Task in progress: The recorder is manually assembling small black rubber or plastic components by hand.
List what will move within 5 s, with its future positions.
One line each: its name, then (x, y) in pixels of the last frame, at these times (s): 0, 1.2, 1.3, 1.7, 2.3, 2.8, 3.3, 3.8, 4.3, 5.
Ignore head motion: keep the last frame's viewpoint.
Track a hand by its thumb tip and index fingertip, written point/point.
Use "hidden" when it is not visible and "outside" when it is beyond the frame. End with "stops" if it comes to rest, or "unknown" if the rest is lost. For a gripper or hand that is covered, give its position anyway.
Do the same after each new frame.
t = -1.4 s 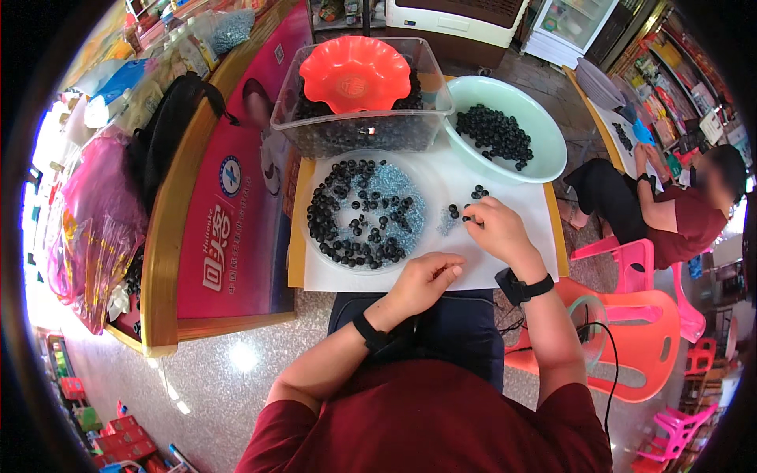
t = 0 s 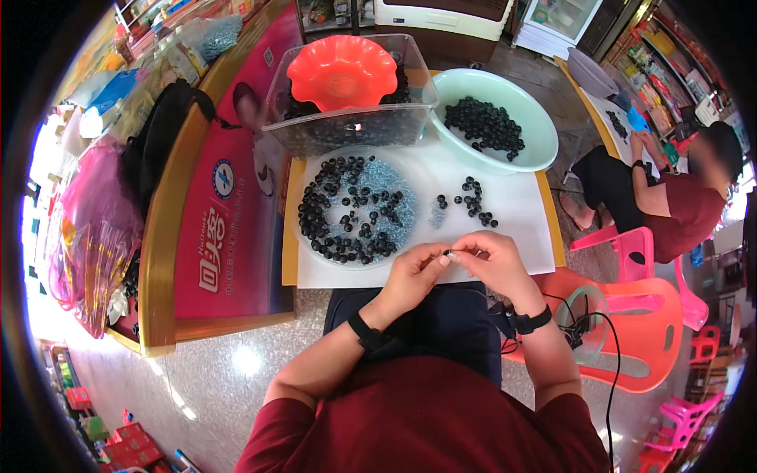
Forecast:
black round cap: (448, 252) (447, 253) (448, 253) (448, 255) (448, 256) (447, 255) (458, 262) (455, 256) (457, 259) (460, 267)
small black plug insert: hidden hidden hidden hidden (471, 241) (475, 257) (477, 269) (465, 268) (465, 268) (468, 273)
left hand: (446, 259)/(451, 250) (446, 261)/(451, 250) (446, 261)/(451, 250) (449, 263)/(453, 250) (448, 264)/(453, 252) (448, 264)/(453, 250) (457, 274)/(463, 255) (455, 263)/(461, 248) (456, 267)/(462, 249) (457, 277)/(465, 257)
right hand: (457, 254)/(457, 249) (476, 204)/(475, 204) (475, 204)/(476, 205) (472, 209)/(475, 209) (481, 243)/(478, 236) (474, 264)/(477, 254) (474, 276)/(480, 262) (468, 273)/(468, 262) (465, 275)/(467, 259) (471, 276)/(476, 266)

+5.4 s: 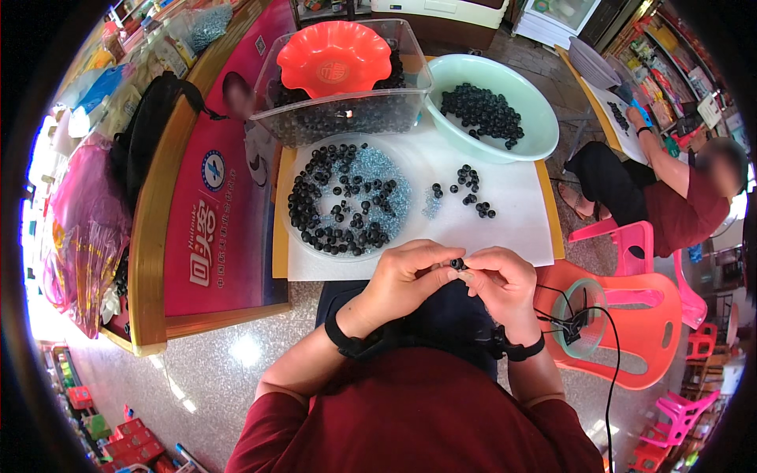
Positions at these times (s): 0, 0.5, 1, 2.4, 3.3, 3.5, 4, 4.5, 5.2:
black round cap: hidden hidden hidden (471, 193) (446, 249) (445, 252) (441, 251) (442, 253) (448, 249)
left hand: (453, 269)/(462, 251) (455, 283)/(467, 261) (456, 284)/(466, 264) (450, 259)/(454, 247) (447, 256)/(449, 245) (447, 258)/(448, 243) (442, 260)/(442, 248) (443, 262)/(445, 250) (447, 258)/(450, 243)
right hand: (468, 272)/(469, 261) (468, 277)/(458, 264) (461, 275)/(456, 270) (473, 200)/(471, 184) (454, 252)/(453, 247) (456, 252)/(452, 250) (470, 241)/(468, 241) (439, 191)/(439, 191) (459, 230)/(459, 226)

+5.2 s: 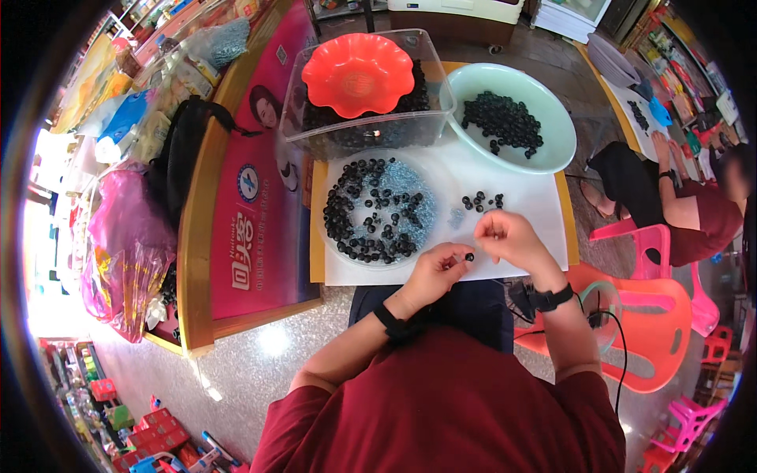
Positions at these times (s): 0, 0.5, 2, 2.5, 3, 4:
small black plug insert: hidden (484, 237) (493, 248) (494, 261) (488, 262) (484, 263)
left hand: (468, 265)/(471, 251) (467, 267)/(470, 255) (468, 267)/(471, 255) (475, 268)/(481, 250) (478, 265)/(484, 243) (476, 260)/(483, 251)
right hand: (479, 241)/(479, 237) (474, 261)/(473, 257) (497, 250)/(488, 242) (497, 265)/(493, 254) (488, 269)/(487, 258) (484, 267)/(485, 254)

